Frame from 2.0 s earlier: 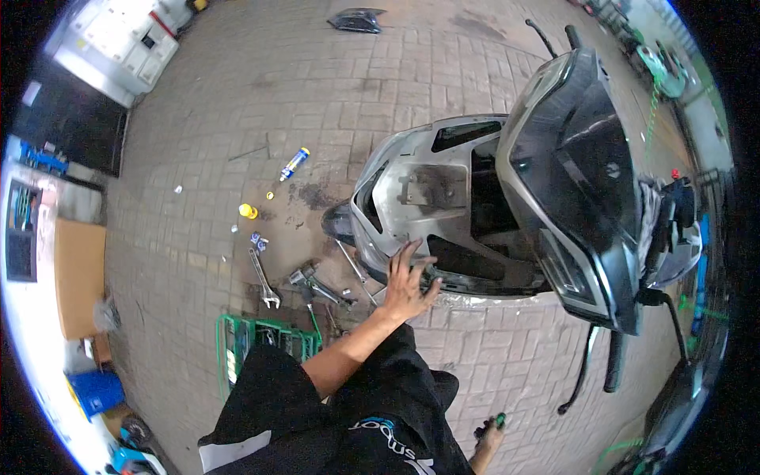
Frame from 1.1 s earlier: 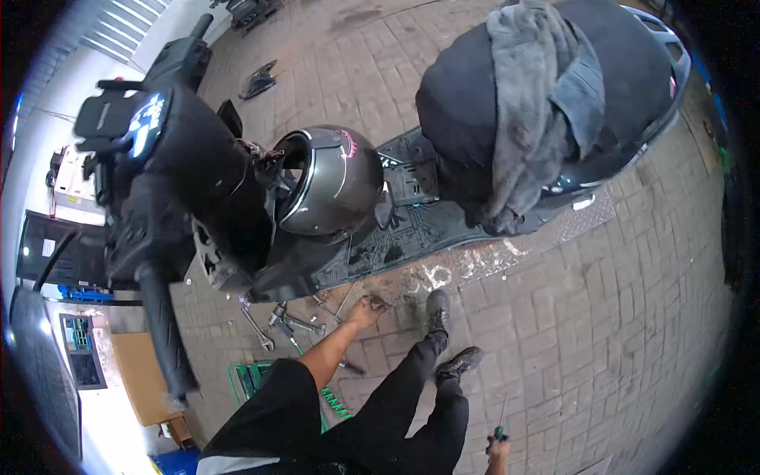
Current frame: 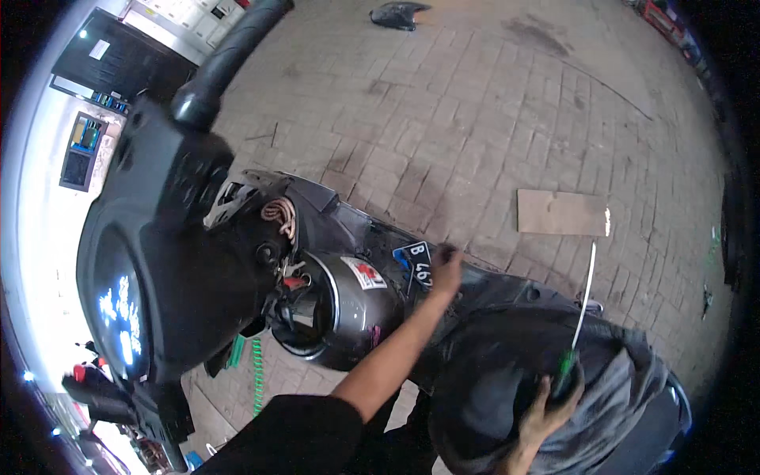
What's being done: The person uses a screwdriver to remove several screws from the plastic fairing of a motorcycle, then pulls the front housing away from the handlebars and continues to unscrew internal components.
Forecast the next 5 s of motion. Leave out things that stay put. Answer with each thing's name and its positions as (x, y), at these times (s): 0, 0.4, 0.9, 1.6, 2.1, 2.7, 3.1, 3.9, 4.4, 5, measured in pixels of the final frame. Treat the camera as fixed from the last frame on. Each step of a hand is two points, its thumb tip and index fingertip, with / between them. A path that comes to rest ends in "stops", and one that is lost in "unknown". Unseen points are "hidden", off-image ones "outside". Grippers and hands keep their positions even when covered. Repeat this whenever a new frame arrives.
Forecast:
green-handled screwdriver: (576, 338) (576, 348) (564, 324) (580, 299) hidden (606, 428) (618, 429) outside outside outside
gray towel: (612, 404) (612, 404) (612, 404) (612, 404) (568, 417) (545, 455) stops
left hand: (459, 250)/(457, 247) (444, 242)/(438, 242) (442, 317)/(435, 317) (447, 400)/(459, 401) (507, 455)/(510, 424) (448, 412)/(447, 401) (459, 395)/(457, 388) outside outside (180, 473)/(169, 445)
right hand: (549, 378)/(577, 366) (540, 380)/(574, 374) (543, 357)/(574, 345) (567, 330)/(594, 316) unknown

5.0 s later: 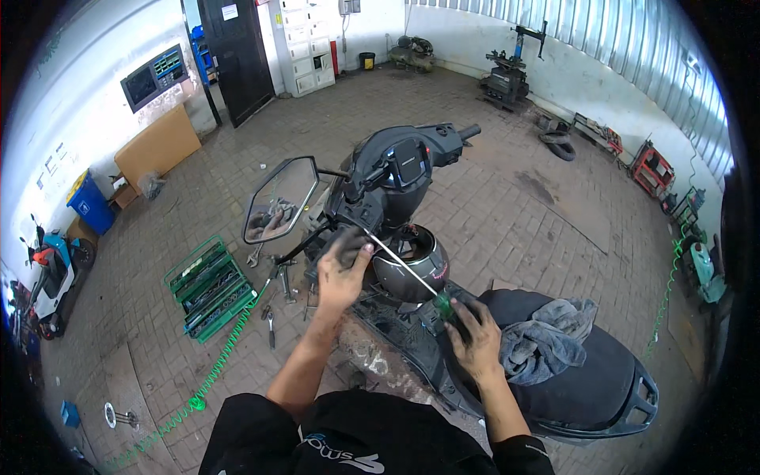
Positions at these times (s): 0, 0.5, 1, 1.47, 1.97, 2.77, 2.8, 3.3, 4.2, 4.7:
green-handled screwdriver: (431, 291) (412, 254) (405, 248) (405, 245) (405, 245) (403, 236) (405, 235) (408, 235) (403, 241) (400, 240)
left hand: (368, 245)/(359, 231) (374, 236)/(327, 197) (375, 233)/(330, 198) (375, 235)/(332, 199) (375, 235)/(330, 199) (373, 234)/(329, 199) (373, 234)/(329, 200) (375, 234)/(331, 198) (370, 234)/(328, 198) (368, 233)/(326, 195)
right hand: (451, 327)/(454, 302) (437, 289)/(434, 262) (431, 271)/(437, 243) (435, 272)/(442, 242) (432, 268)/(441, 238) (437, 265)/(438, 234) (438, 264)/(439, 233) (435, 265)/(446, 236) (434, 267)/(444, 237) (433, 279)/(437, 242)

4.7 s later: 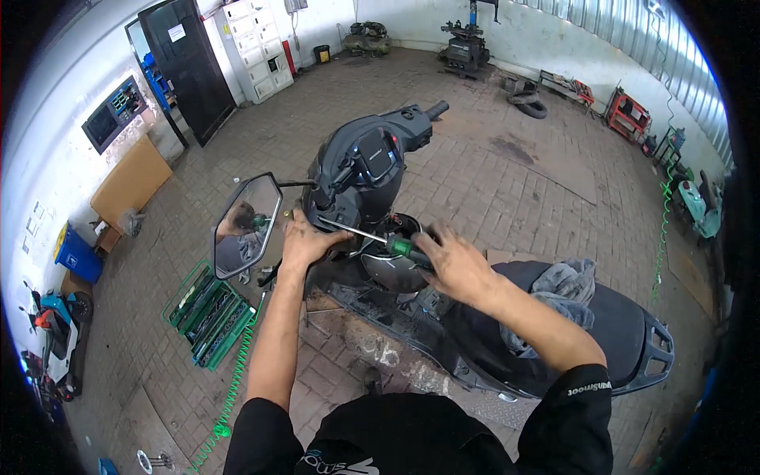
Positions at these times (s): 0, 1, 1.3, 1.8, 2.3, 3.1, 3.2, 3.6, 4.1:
green-handled screwdriver: (381, 240) (383, 238) (383, 242) (385, 239) (385, 238) (466, 259) (475, 271) (541, 308) (556, 309)
black scooter handlebar assembly: (362, 157) (362, 159) (362, 158) (363, 158) (363, 159) (364, 164) (365, 163) (361, 175) (361, 175)
left hand: (348, 237)/(298, 205) (346, 236)/(303, 203) (343, 237)/(303, 204) (346, 237)/(302, 204) (345, 235)/(304, 203) (313, 237)/(315, 211) (312, 237)/(313, 212) (282, 246)/(275, 238) (457, 379)/(455, 369)
right hand: (423, 274)/(420, 235) (418, 266)/(415, 233) (412, 251)/(415, 236) (423, 252)/(428, 229) (424, 231)/(423, 232) (490, 272)/(494, 271) (498, 284)/(502, 284) (539, 333)/(553, 323) (540, 332)/(559, 322)

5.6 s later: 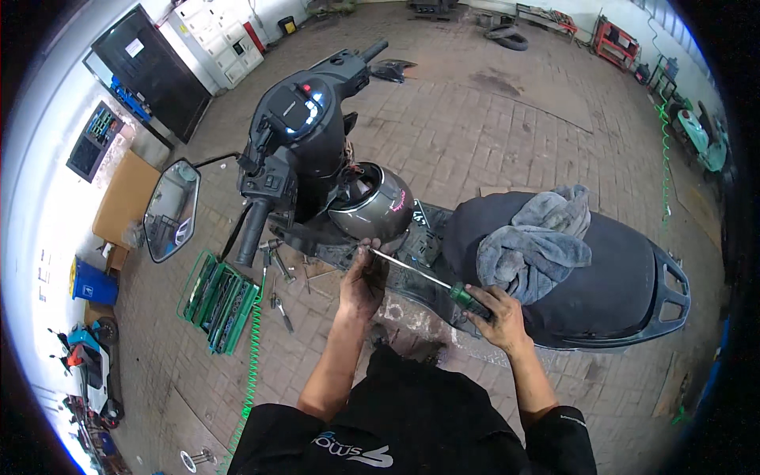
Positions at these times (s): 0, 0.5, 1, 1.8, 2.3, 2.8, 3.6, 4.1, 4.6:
green-handled screwdriver: (443, 284) (438, 286) (379, 208) (359, 182) (363, 175) (371, 154) (379, 150) stops
black scooter handlebar assembly: (297, 125) (297, 125) (297, 125) (297, 125) (290, 131) (293, 123) (286, 125) (285, 133) (281, 142)
left hand: (359, 251)/(366, 241) (360, 250)/(368, 243) (324, 189)/(329, 186) (316, 199)/(302, 185) (282, 212)/(274, 200) (298, 158)/(241, 165) (294, 163)/(239, 175) stops
right hand: (467, 315)/(469, 289) (463, 317)/(462, 288) (399, 233)/(393, 210) (391, 196)/(374, 180) (394, 190)/(380, 173) (401, 168)/(386, 152) (402, 172)/(394, 151) (406, 169)/(405, 153) (408, 170)/(405, 155)

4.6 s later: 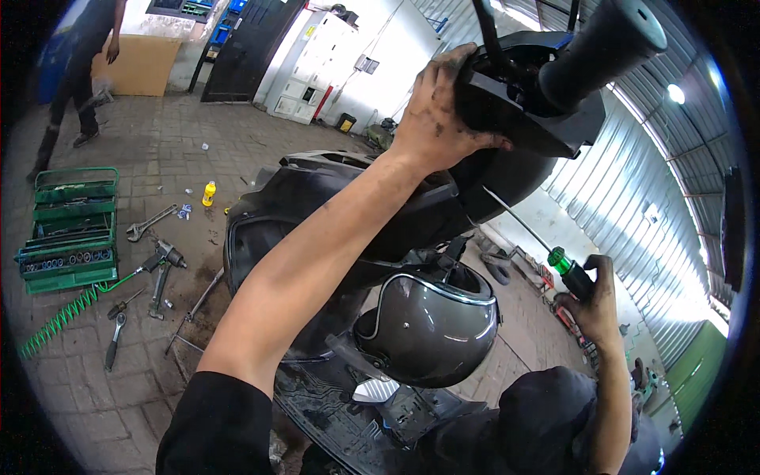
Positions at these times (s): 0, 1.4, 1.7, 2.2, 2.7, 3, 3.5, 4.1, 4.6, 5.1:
green-handled screwdriver: (547, 248) (548, 245) (549, 245) (549, 249) (550, 245) (545, 247) (556, 293) (564, 345) stops
black scooter handlebar assembly: (522, 113) (519, 119) (519, 115) (517, 116) (520, 116) (516, 114) (511, 132) stops
left hand: (502, 146)/(472, 48) (503, 149)/(472, 55) (498, 145)/(469, 52) (500, 148)/(471, 54) (498, 146)/(470, 53) (494, 147)/(464, 53) (322, 155)/(319, 134) outside outside outside
right hand: (569, 290)/(589, 266) (572, 281)/(583, 262) (571, 283)/(587, 256) (567, 283)/(588, 259) (568, 286)/(586, 262) (572, 275)/(577, 271) (604, 330)/(617, 313) (571, 365)/(588, 343) (570, 366)/(589, 339) (575, 375)/(589, 352)

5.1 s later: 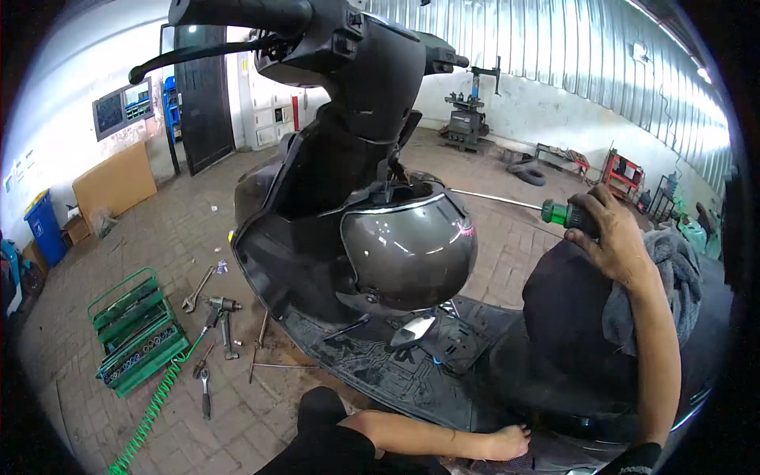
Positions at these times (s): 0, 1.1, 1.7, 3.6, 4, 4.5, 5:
green-handled screwdriver: (537, 208) (543, 195) (549, 183) (448, 49) (454, 49) (452, 40) (459, 47)
black scooter handlebar assembly: (356, 59) (356, 59) (356, 59) (343, 56) (345, 53) (345, 54) (343, 49)
left hand: (517, 454)/(518, 448) (378, 155)/(385, 149) (404, 148)/(414, 139) (321, 79)/(262, 60) (336, 80)/(264, 44) (337, 81)/(264, 45) (343, 80)/(268, 40)
right hand: (573, 235)/(579, 201) (582, 237)/(593, 186) (589, 229)/(598, 177) (509, 66)/(487, 29) (517, 57)/(503, 19) (517, 52)/(505, 15) (514, 50)/(516, 33)

